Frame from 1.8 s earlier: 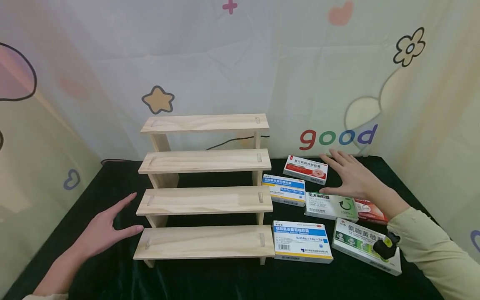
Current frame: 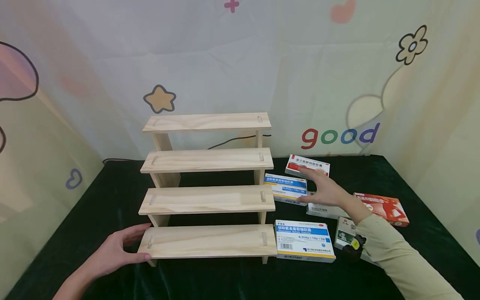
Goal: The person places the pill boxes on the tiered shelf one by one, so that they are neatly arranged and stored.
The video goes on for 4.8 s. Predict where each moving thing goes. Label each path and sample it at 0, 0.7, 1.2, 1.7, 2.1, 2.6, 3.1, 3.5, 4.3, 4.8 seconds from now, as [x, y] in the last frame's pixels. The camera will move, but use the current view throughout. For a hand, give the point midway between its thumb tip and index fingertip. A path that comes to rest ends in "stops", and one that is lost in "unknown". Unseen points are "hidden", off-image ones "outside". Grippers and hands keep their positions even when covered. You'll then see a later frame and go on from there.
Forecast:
blue and white pill box: [286, 187] [286, 187] [286, 188] [286, 188] [288, 185] [298, 179] [302, 170] [304, 163] [304, 150] [306, 140]
right hand: [296, 181] [294, 184] [293, 188] [293, 188] [296, 184] [306, 179] [310, 171] [313, 163] [314, 152] [317, 144]

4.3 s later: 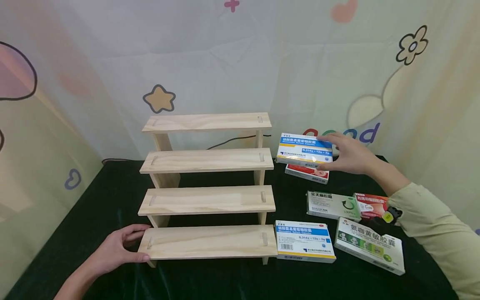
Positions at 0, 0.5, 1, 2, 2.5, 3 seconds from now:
blue and white pill box: [305, 150] [307, 140] [308, 123] [287, 113] [271, 114] [258, 113]
right hand: [314, 152] [317, 144] [320, 129] [300, 121] [286, 121] [274, 120]

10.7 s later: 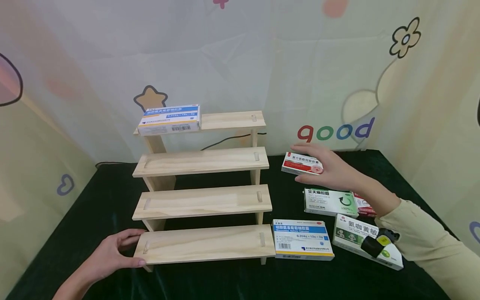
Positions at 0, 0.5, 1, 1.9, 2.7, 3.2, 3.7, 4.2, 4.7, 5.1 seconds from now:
blue and white pill box: [302, 239] [302, 239] [302, 239] [302, 239] [303, 239] [303, 239] [304, 235] [307, 220] [309, 204] [307, 192]
right hand: [293, 162] [301, 180] [306, 202] [309, 230] [309, 235] [310, 235] [311, 231] [314, 218] [316, 203] [317, 193]

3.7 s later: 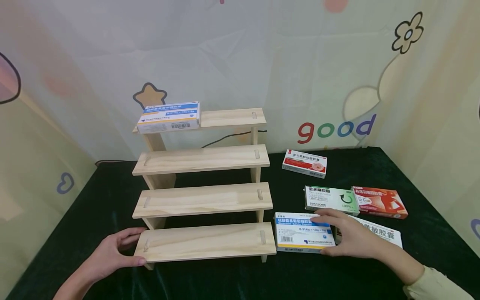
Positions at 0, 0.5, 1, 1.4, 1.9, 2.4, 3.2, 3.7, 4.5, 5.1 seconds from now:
blue and white pill box: [305, 232] [308, 218] [309, 202] [308, 190] [306, 177] [301, 163] [280, 140] [270, 124] [252, 113] [244, 112]
right hand: [312, 229] [314, 215] [317, 201] [317, 191] [316, 179] [311, 166] [294, 142] [284, 129] [267, 119] [259, 119]

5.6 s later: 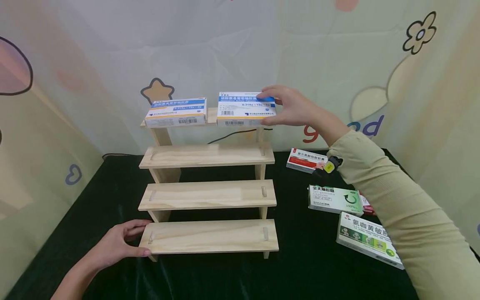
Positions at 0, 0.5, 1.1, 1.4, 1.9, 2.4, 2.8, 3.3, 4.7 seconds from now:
right hand: [261, 114] [257, 113] [255, 113] [255, 113] [257, 111] [264, 111] [277, 112] [293, 125] [332, 167]

